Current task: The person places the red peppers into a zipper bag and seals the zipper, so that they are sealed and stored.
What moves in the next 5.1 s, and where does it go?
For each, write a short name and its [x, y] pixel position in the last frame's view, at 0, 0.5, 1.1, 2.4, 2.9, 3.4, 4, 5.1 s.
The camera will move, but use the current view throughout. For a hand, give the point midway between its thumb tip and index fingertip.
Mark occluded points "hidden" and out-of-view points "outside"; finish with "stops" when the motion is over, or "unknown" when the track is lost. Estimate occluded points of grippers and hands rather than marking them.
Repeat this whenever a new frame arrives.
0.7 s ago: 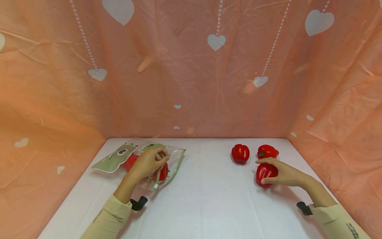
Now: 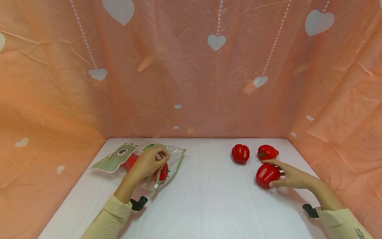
red bell pepper: [267, 175] [266, 176] [254, 172] [212, 164] [200, 164] [187, 164] [180, 160] [176, 156]
right hand: [264, 174] [267, 175] [257, 171] [216, 164] [203, 164] [190, 162] [182, 159] [179, 158]

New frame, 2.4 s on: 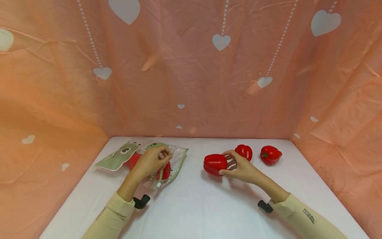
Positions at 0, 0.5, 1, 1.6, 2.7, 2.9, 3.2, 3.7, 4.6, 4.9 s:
red bell pepper: [215, 164] [203, 164] [190, 163] [183, 160] [179, 156] [179, 156] [177, 156] stops
right hand: [219, 164] [206, 164] [193, 162] [184, 158] [182, 157] [182, 157] [180, 157] [178, 160] [201, 160] [210, 161]

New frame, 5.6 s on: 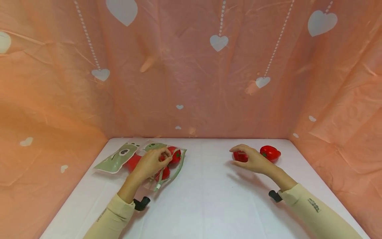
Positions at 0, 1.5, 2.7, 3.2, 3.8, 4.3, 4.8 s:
red bell pepper: [241, 155] [242, 154] [241, 156] [241, 156] [236, 156] [224, 160] [212, 159]
right hand: [230, 158] [235, 156] [242, 155] [244, 157] [238, 158] [226, 161] [215, 161]

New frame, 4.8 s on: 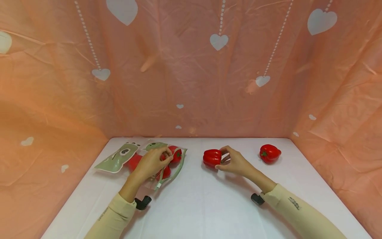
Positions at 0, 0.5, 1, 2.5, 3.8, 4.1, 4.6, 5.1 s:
red bell pepper: [213, 158] [200, 159] [193, 159] [180, 158] [177, 160] [176, 159] stops
right hand: [216, 160] [203, 161] [195, 161] [183, 159] [180, 162] [179, 161] stops

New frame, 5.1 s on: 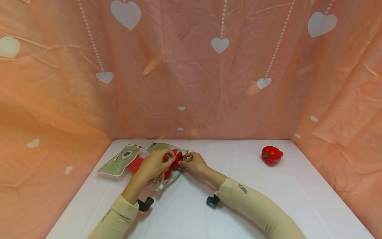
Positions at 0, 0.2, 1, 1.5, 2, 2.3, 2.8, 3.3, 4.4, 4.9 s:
right hand: [179, 161] [179, 161] [194, 159] [210, 158] [229, 159] [243, 157] [258, 152] [264, 153] [271, 156] [272, 157]

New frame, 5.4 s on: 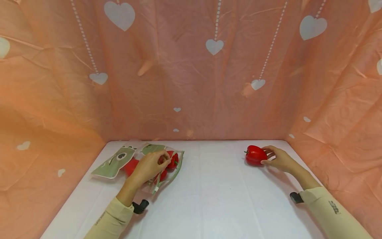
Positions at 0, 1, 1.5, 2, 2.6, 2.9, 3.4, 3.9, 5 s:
red bell pepper: [256, 155] [235, 156] [224, 157] [213, 160] [201, 163] [197, 163] [190, 163] [186, 163] [184, 166]
right hand: [259, 157] [238, 157] [227, 159] [217, 161] [205, 164] [200, 165] [194, 165] [189, 164] [187, 166]

